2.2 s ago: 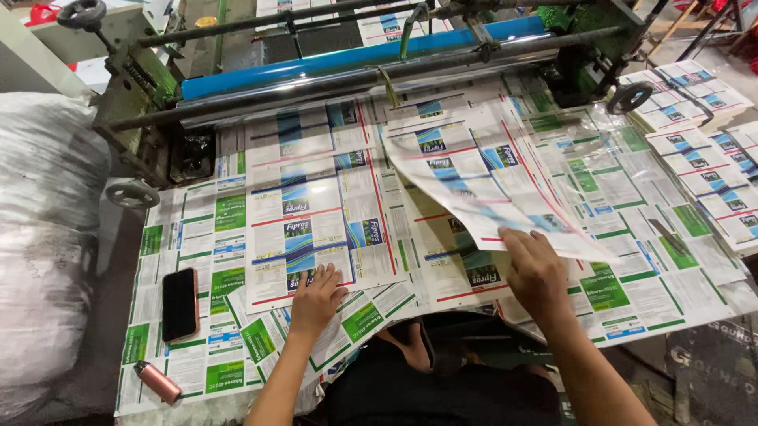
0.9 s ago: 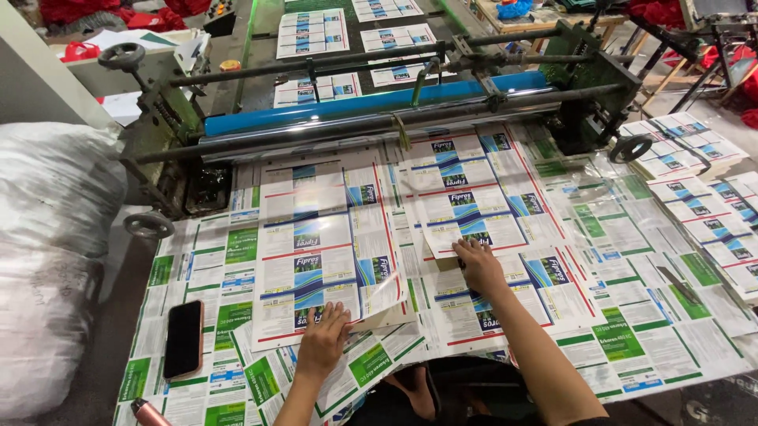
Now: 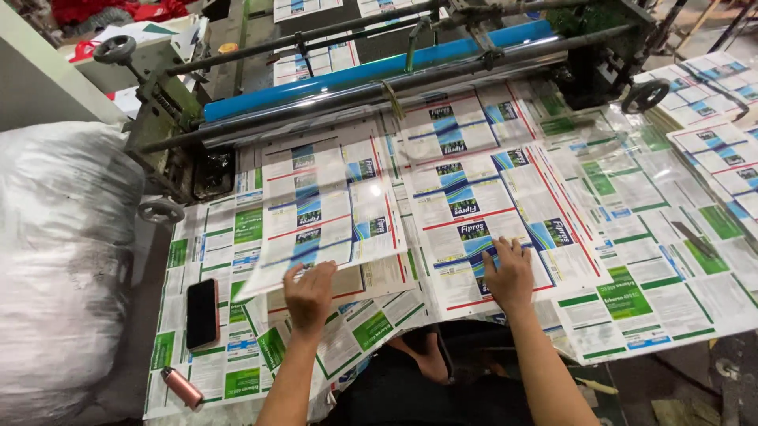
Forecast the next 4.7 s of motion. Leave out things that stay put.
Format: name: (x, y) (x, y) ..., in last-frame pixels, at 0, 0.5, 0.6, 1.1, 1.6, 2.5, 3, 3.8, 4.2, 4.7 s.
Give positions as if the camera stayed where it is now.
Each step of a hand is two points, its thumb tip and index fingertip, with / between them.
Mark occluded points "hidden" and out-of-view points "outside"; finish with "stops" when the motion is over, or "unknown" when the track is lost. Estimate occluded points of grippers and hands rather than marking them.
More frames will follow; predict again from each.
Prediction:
printed Fipros packaging sheet: (326, 213) (325, 195) (322, 186) (286, 149) (286, 149) (286, 149) hidden hidden hidden hidden
printed Fipros packaging sheet: (491, 225) (491, 225) (491, 225) (491, 225) (482, 238) (466, 183) (458, 150) (459, 136) stops
left hand: (331, 266)/(331, 267) (333, 267)/(342, 260) (333, 258)/(342, 252) (357, 256)/(359, 248) (378, 300)/(360, 271) (367, 293)/(361, 275) (362, 291)/(362, 275) (363, 292)/(361, 276) (375, 306)/(367, 281) (378, 314)/(369, 290)
right hand: (484, 254)/(494, 239) (486, 252)/(495, 240) (487, 253)/(496, 241) (456, 294)/(466, 255) (485, 319)/(472, 293) (492, 264)/(475, 245) (477, 228)/(461, 210) (425, 251)/(445, 220) (387, 326)/(396, 272) (406, 302)/(395, 284)

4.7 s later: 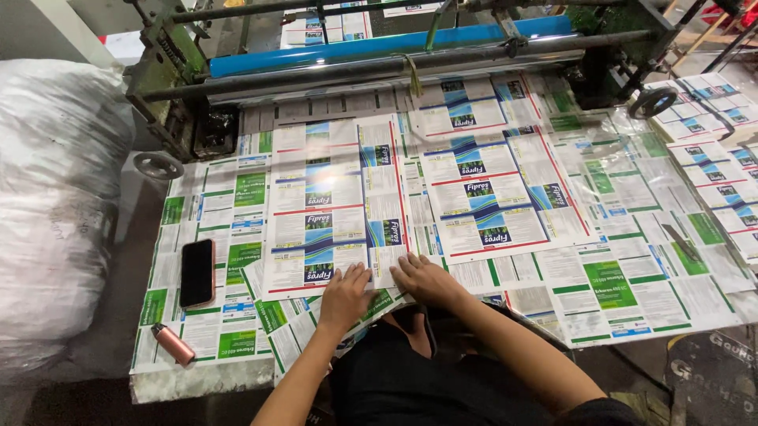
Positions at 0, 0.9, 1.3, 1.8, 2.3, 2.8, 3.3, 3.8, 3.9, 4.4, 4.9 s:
printed Fipros packaging sheet: (336, 207) (339, 208) (338, 201) (331, 169) (331, 144) (349, 100) (349, 100) (349, 100) (349, 100) hidden hidden
printed Fipros packaging sheet: (497, 189) (497, 189) (497, 189) (497, 189) (497, 189) (497, 189) (510, 190) (517, 169) (506, 138) (488, 152) (477, 126)
printed Fipros packaging sheet: hidden hidden hidden (351, 252) (351, 252) (351, 252) (351, 252) (350, 191) (346, 192) (346, 186) (337, 184)
left hand: (375, 293)/(367, 269) (362, 273)/(366, 266) (358, 273)/(363, 267) (350, 254)/(356, 250) (349, 218)/(355, 212) (381, 277)/(368, 244) (375, 285)/(363, 262) (364, 273)/(363, 262) (364, 275)/(362, 265) (356, 276)/(360, 272) (360, 277)/(362, 271)
right hand: (403, 282)/(393, 264) (405, 263)/(393, 249) (419, 295)/(411, 251) (480, 268)/(490, 241) (475, 268)/(489, 237) (467, 291)/(488, 243) (490, 296)/(484, 279) (512, 243)/(508, 237) (538, 223)/(528, 210) (496, 266)/(483, 248) (480, 220)/(468, 206)

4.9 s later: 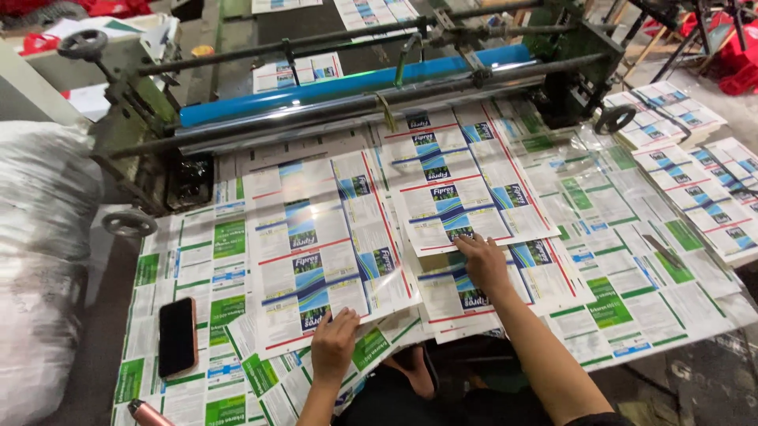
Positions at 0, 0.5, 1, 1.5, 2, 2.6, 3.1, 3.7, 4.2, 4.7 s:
printed Fipros packaging sheet: (462, 178) (453, 154) (453, 154) (453, 154) hidden hidden hidden hidden hidden hidden
printed Fipros packaging sheet: (326, 248) (327, 251) (337, 250) (333, 242) (317, 200) (329, 165) (329, 165) (329, 165) hidden hidden
printed Fipros packaging sheet: (503, 284) (503, 284) (503, 284) (503, 284) (503, 284) (503, 284) (498, 238) (491, 238) (500, 230) (499, 222)
printed Fipros packaging sheet: hidden hidden hidden (346, 306) (346, 306) (346, 306) (341, 250) (336, 252) (336, 252) (330, 249)
left hand: (354, 323)/(356, 317) (353, 326)/(358, 319) (344, 310)/(342, 310) (334, 309)/(345, 300) (329, 262)/(337, 254) (368, 343)/(354, 315) (353, 326)/(347, 313) (354, 326)/(348, 313) (351, 323)/(348, 317) (349, 325)/(346, 320)
right hand: (470, 252)/(456, 239) (465, 253)/(459, 232) (459, 256)/(465, 240) (458, 257)/(464, 244) (459, 255)/(466, 240) (464, 306)/(465, 284) (473, 338)/(467, 305) (477, 328)/(470, 307) (504, 290)/(504, 286) (520, 286)/(504, 269)

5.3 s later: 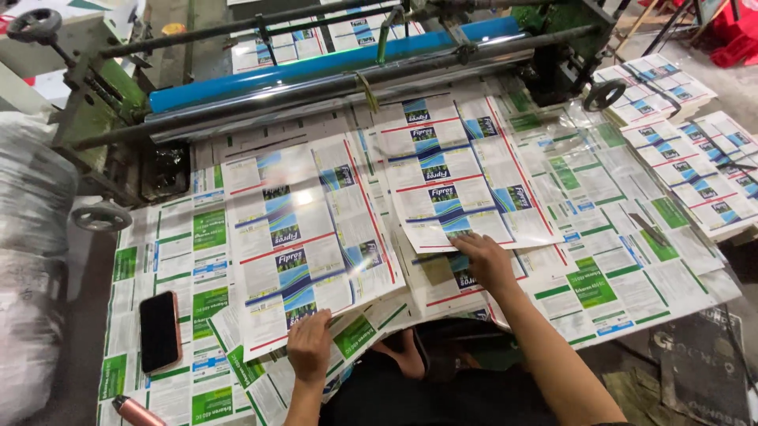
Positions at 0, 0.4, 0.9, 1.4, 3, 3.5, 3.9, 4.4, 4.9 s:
printed Fipros packaging sheet: (464, 178) (455, 160) (438, 135) (438, 135) hidden hidden hidden hidden hidden
printed Fipros packaging sheet: (310, 243) (307, 242) (301, 239) (296, 236) (290, 149) (290, 149) (290, 149) hidden hidden
printed Fipros packaging sheet: (474, 278) (474, 278) (474, 278) (474, 278) (474, 278) (474, 278) (448, 231) (458, 226) (454, 180)
printed Fipros packaging sheet: hidden hidden hidden (312, 236) (312, 236) (312, 236) (312, 236) (312, 236) (315, 252)
left hand: (323, 317)/(326, 313) (324, 319)/(329, 312) (322, 318)/(329, 310) (298, 299)/(303, 289) outside unknown
right hand: (474, 253)/(454, 238) (464, 235)/(444, 222) (452, 237)/(455, 215) (451, 236)/(457, 222) (462, 275)/(460, 258) (459, 324)/(459, 285) (483, 302)/(474, 290) (498, 314)/(478, 292) (462, 259)/(448, 243)

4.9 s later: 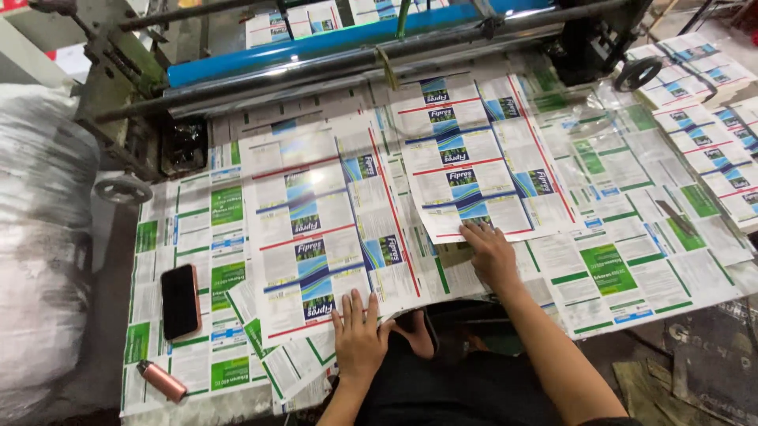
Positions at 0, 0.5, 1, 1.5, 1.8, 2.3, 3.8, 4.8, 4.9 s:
printed Fipros packaging sheet: (480, 163) (481, 132) (467, 106) (467, 106) (467, 106) hidden hidden hidden hidden
printed Fipros packaging sheet: (329, 232) (330, 236) (335, 241) (333, 243) (336, 244) (347, 253) (310, 140) stops
printed Fipros packaging sheet: hidden hidden hidden hidden hidden hidden (325, 249) (456, 230) (464, 221)
left hand: (391, 321)/(371, 294) (395, 324)/(375, 297) (394, 327)/(375, 303) (378, 323)/(370, 302) (373, 324)/(374, 307) (387, 341)/(382, 310) (377, 263)/(352, 236) (457, 321)/(458, 303) (418, 315)/(412, 296)
right hand: (477, 244)/(463, 228) (469, 212)/(453, 197) (462, 205)/(461, 184) (461, 210)/(464, 194) (463, 211)/(465, 196) (462, 210)/(465, 194) (460, 209)/(464, 195) (551, 287)/(530, 279) (551, 276)/(537, 266)

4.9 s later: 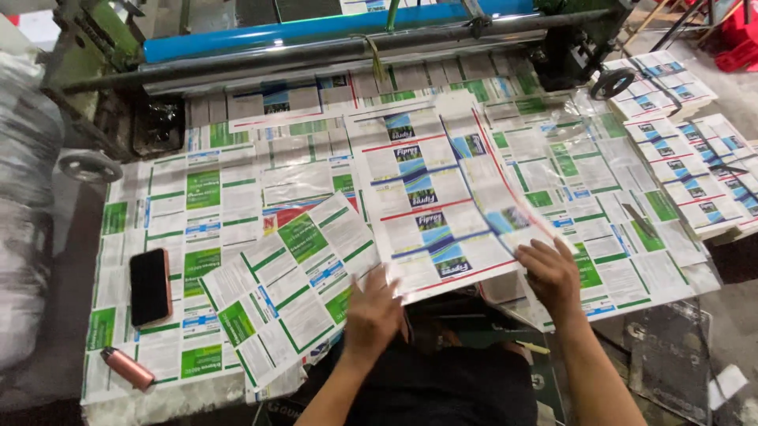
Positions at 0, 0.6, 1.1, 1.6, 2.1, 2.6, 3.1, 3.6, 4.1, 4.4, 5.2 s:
printed Fipros packaging sheet: (450, 204) (426, 208) (467, 191) (481, 134) (464, 102) (463, 66) (463, 66) (463, 66) hidden hidden hidden
printed Fipros packaging sheet: hidden (414, 216) (357, 226) (315, 225) (313, 222) (318, 215) (321, 236) (312, 193) (307, 162) (307, 155) (420, 142)
left hand: (402, 300)/(396, 281) (352, 276)/(373, 265) (300, 291)/(304, 284) (248, 307)/(235, 294) (245, 303)/(231, 290) (351, 321)/(326, 282) (305, 318)/(315, 302) (323, 271)/(333, 259) (305, 236)/(317, 224) (304, 227)/(315, 218) (464, 254)/(468, 240)
right hand: (531, 265)/(518, 255) (507, 284)/(503, 276) (533, 269)/(515, 263) (531, 221)/(514, 208) (523, 199)/(508, 172) (520, 197)/(521, 179) (516, 203)/(524, 186) (516, 208)/(525, 189) (518, 209)/(527, 190) (520, 211)/(528, 193) (520, 227)/(517, 220)

